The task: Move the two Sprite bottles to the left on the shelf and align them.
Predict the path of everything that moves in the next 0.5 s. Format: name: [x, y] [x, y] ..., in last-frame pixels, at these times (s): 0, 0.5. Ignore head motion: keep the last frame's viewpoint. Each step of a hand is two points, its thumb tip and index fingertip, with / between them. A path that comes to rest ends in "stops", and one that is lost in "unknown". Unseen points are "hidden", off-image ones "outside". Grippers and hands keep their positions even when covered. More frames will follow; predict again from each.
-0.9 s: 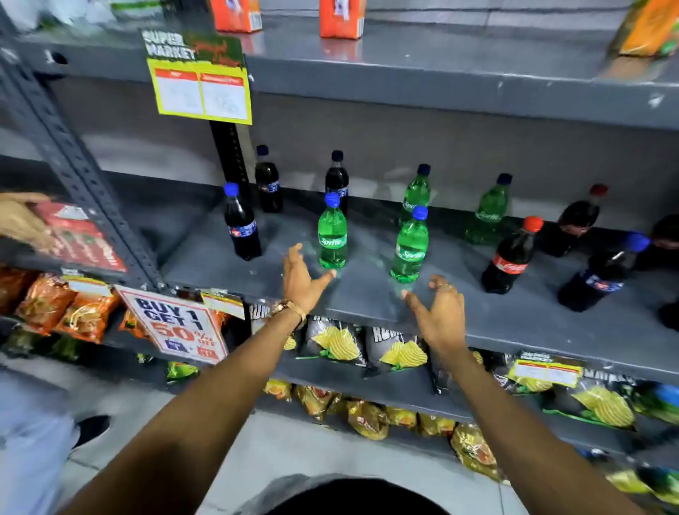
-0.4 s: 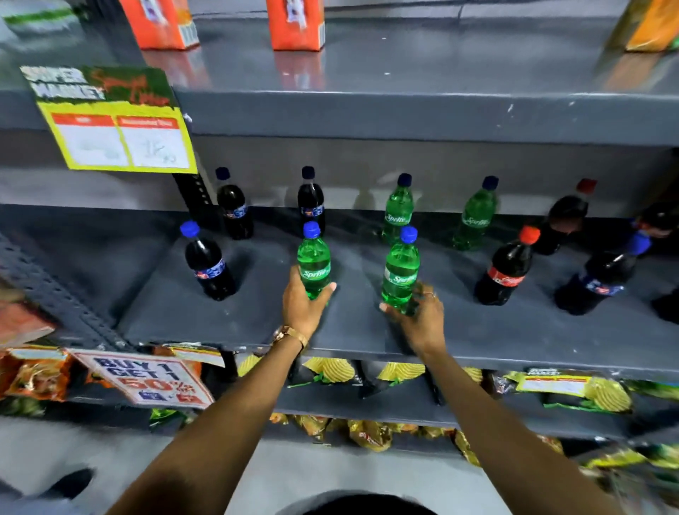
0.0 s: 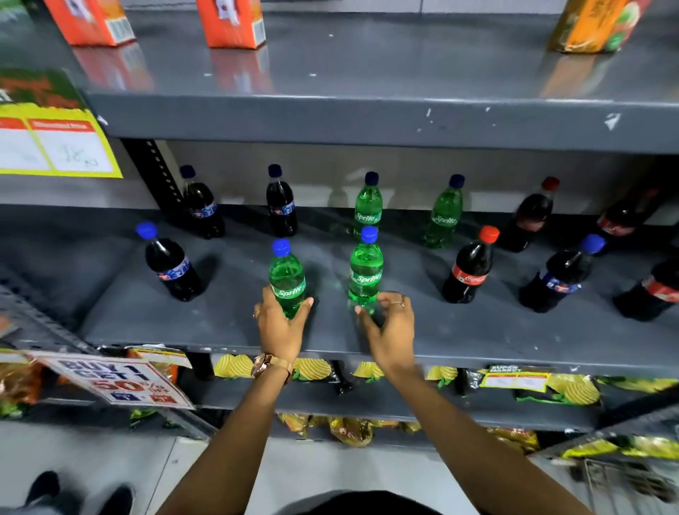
left hand: [311, 300]/[284, 292] [264, 312]/[266, 281]
right hand: [355, 311]/[370, 300] [263, 305]/[299, 278]

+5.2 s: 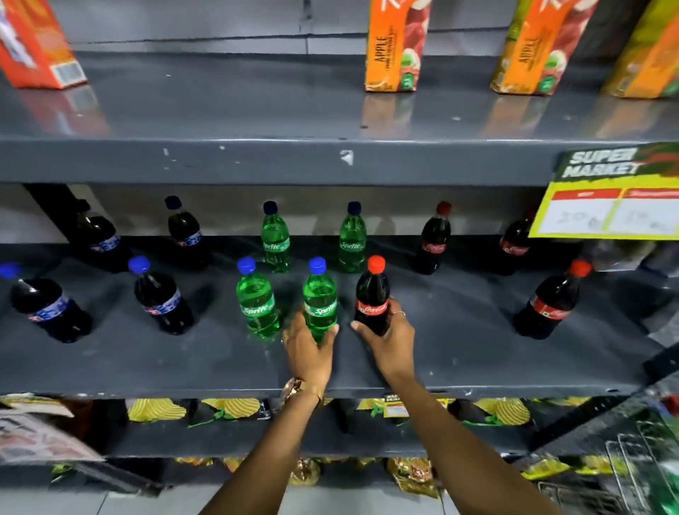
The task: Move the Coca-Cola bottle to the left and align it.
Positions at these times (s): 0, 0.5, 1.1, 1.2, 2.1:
green Sprite bottle: [319, 299] [373, 297] [366, 297] stops
Coca-Cola bottle with red cap: [372, 297] [461, 300] [455, 297] stops
left hand: [337, 328]/[309, 318] [390, 324]/[363, 315] [386, 323]/[356, 319] [380, 326]/[354, 320] [375, 326]/[353, 314]
right hand: [353, 325]/[374, 303] [435, 325]/[457, 306] [433, 324]/[453, 306] [432, 324]/[452, 308] [429, 329]/[451, 309]

